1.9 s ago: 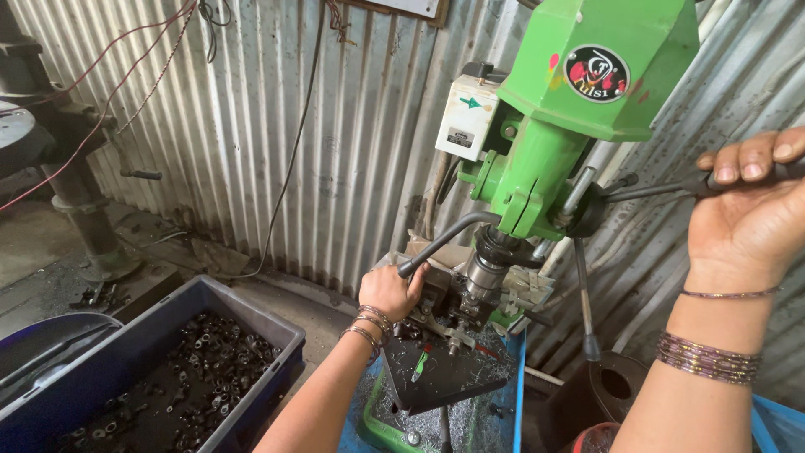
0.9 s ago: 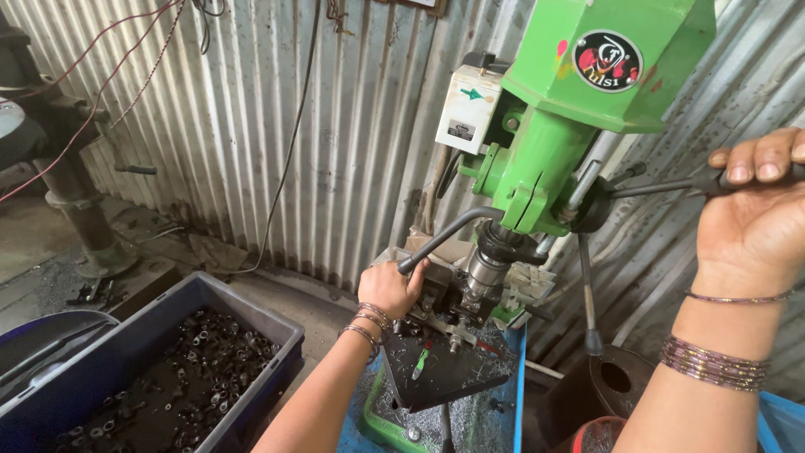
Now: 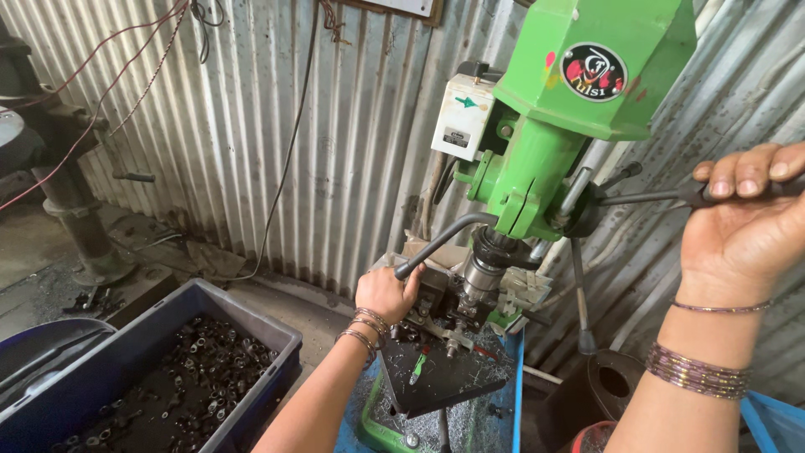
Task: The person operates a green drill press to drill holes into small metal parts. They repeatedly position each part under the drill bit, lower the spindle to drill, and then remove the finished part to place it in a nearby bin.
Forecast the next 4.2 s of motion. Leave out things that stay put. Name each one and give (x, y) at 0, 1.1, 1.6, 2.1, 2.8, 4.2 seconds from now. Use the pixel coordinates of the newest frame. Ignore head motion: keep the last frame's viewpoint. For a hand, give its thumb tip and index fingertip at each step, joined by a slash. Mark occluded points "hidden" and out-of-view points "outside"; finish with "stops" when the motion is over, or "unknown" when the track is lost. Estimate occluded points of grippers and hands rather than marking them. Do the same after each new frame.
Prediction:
drill press feed handle with black grip: (686, 195) (694, 161) (696, 162) (693, 165) (696, 165) (699, 162)
metal fixture clamp lever: (405, 317) (394, 332) stops
small dark metal part: hidden hidden hidden hidden (449, 348) (458, 331)
left hand: (423, 268)/(399, 294) (466, 359)/(461, 338) (449, 326)/(486, 337) (499, 420)/(475, 368) (463, 413)/(465, 355) (459, 328)/(461, 322)
right hand: outside/(760, 205) outside/(783, 122) outside/(783, 123) outside/(784, 128) outside/(782, 143) outside/(785, 142)

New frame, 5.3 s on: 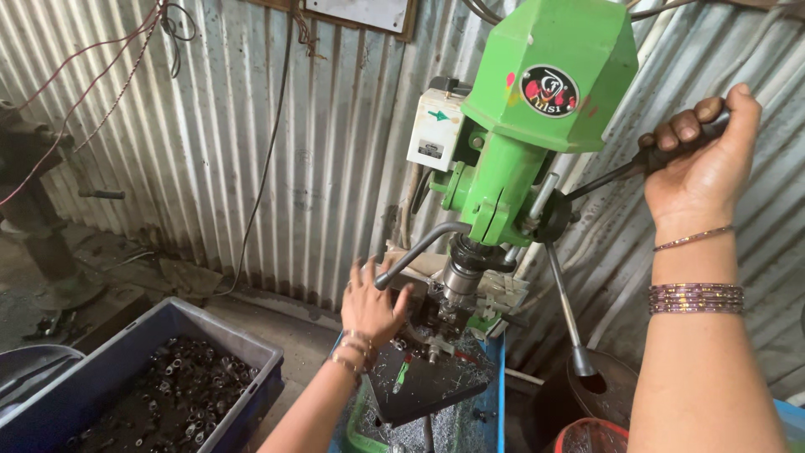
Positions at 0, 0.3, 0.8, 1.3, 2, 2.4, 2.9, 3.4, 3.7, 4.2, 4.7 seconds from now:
drill press feed handle with black grip: (643, 162) (643, 166) (645, 176) (643, 177) (645, 180) (644, 180) (647, 184) stops
left hand: (408, 289)/(390, 263) (414, 292)/(396, 274) stops
right hand: (746, 89)/(709, 123) (750, 95)/(712, 129) (751, 117)/(714, 152) (753, 125)/(712, 164) (755, 135)/(710, 171) (758, 136)/(709, 173) (757, 144)/(712, 177) (753, 148)/(710, 179) (757, 152)/(713, 182) (751, 156)/(712, 186) (749, 158)/(708, 187)

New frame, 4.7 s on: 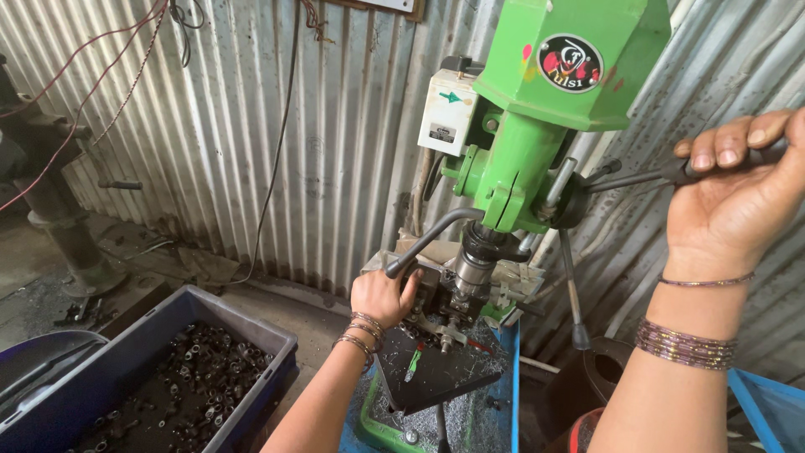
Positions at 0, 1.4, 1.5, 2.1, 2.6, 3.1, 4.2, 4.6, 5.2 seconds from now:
drill press feed handle with black grip: (674, 172) (670, 182) (669, 183) (673, 154) stops
metal fixture clamp lever: (407, 315) (408, 317) (408, 316) (396, 324) (387, 329) (387, 329) (387, 329) (387, 329) (380, 337)
small dark metal part: hidden hidden hidden hidden hidden hidden (443, 336) (442, 316) hidden
left hand: (419, 273)/(410, 267) (420, 271)/(411, 268) (420, 271)/(411, 268) (413, 311)/(387, 279) (443, 319)/(438, 315) (529, 389)/(529, 378) (473, 376)/(487, 363) (448, 321)/(439, 307) (448, 335)/(452, 319)
right hand: (795, 138)/(745, 171) (785, 156)/(739, 196) (782, 165)/(736, 204) (803, 85)/(753, 133) (804, 58)/(755, 100) outside/(754, 101) outside/(756, 103) (804, 66)/(756, 103) (800, 72)/(758, 104)

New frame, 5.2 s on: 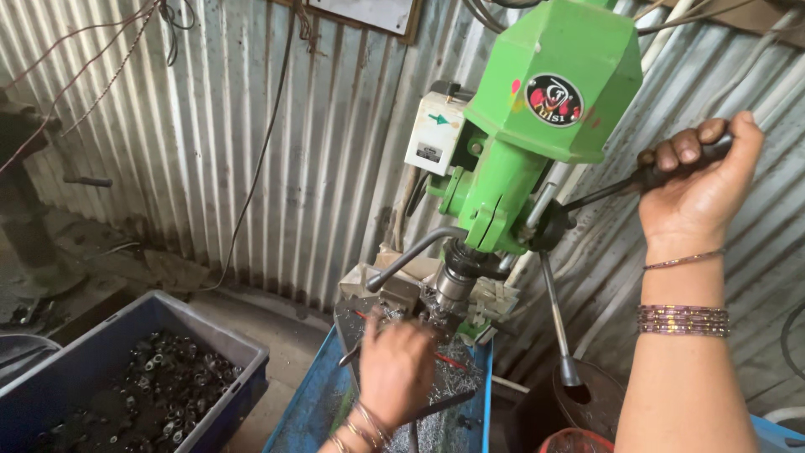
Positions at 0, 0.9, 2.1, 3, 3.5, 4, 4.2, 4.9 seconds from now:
drill press feed handle with black grip: (639, 181) (639, 191) (642, 196) (638, 200) (634, 207) (641, 209) stops
metal fixture clamp lever: (356, 352) (385, 329) (390, 330) (391, 332) (384, 335) stops
left hand: (423, 351)/(428, 335) (405, 286)/(392, 281) (406, 283)/(394, 279) (400, 284)/(395, 277) stops
right hand: (745, 121)/(710, 146) (745, 142)/(710, 174) (730, 168)/(702, 191) (750, 156)/(710, 177) (748, 162)/(702, 186) (757, 167)/(708, 192) (757, 170)/(708, 195) (751, 175)/(706, 200)

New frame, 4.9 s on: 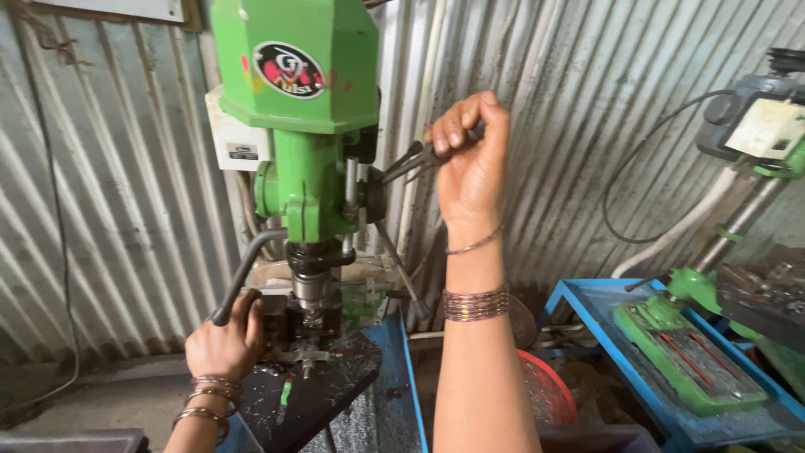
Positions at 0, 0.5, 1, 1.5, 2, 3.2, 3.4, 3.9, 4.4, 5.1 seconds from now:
drill press feed handle with black grip: (426, 156) (434, 165) (435, 173) (436, 157) (434, 138) (435, 146) stops
metal fixture clamp lever: (265, 354) (266, 356) (271, 356) (258, 373) (243, 392) (243, 392) (243, 392) (243, 392) (243, 392) (267, 364)
left hand: (258, 302)/(252, 292) (261, 304)/(257, 295) (263, 306)/(258, 295) (264, 333)/(237, 338) (302, 358)/(318, 344) (343, 372)/(321, 347) (340, 381)/(329, 366) (315, 351)/(308, 344) (317, 345)/(326, 346) (256, 314)/(242, 296)
right hand: (492, 99)/(473, 129) (500, 109)/(480, 138) (502, 123)/(482, 151) (500, 94)/(482, 127) (488, 59)/(472, 93) (493, 67)/(477, 100) stops

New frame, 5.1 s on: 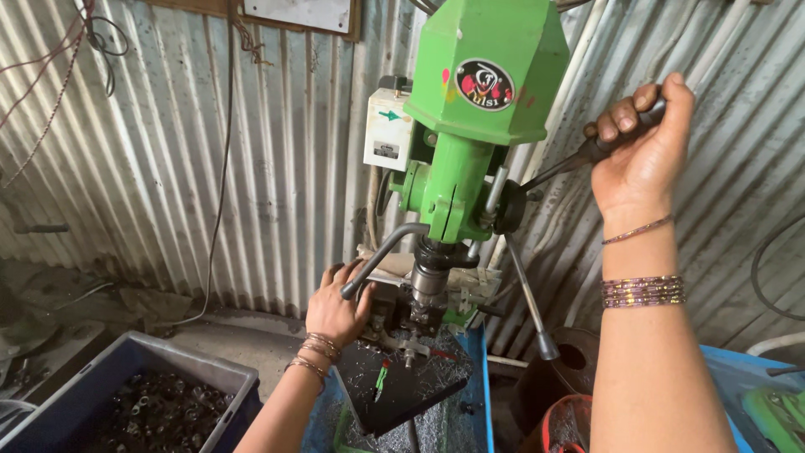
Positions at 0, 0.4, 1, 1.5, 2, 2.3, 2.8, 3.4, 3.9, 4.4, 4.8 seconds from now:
drill press feed handle with black grip: (587, 151) (590, 159) (589, 165) (589, 169) (589, 170) (589, 172) (590, 175) (594, 176) stops
left hand: (372, 285)/(361, 267) (372, 287)/(357, 303) (371, 287)/(352, 308) (370, 286)/(352, 308) (370, 286)/(353, 308) (369, 286)/(355, 305) (370, 287)/(357, 302) (369, 289)/(351, 311) (370, 289)/(352, 308) (370, 288)/(351, 311) (371, 288)/(348, 313)
right hand: (680, 77)/(647, 112) (681, 91)/(650, 123) (687, 100)/(650, 130) (685, 104)/(649, 134) (687, 107)/(651, 137) (687, 109)/(651, 138) (690, 114)/(651, 142) (694, 124)/(655, 151) (698, 126)/(657, 160) (699, 131)/(660, 165) (698, 135)/(658, 171)

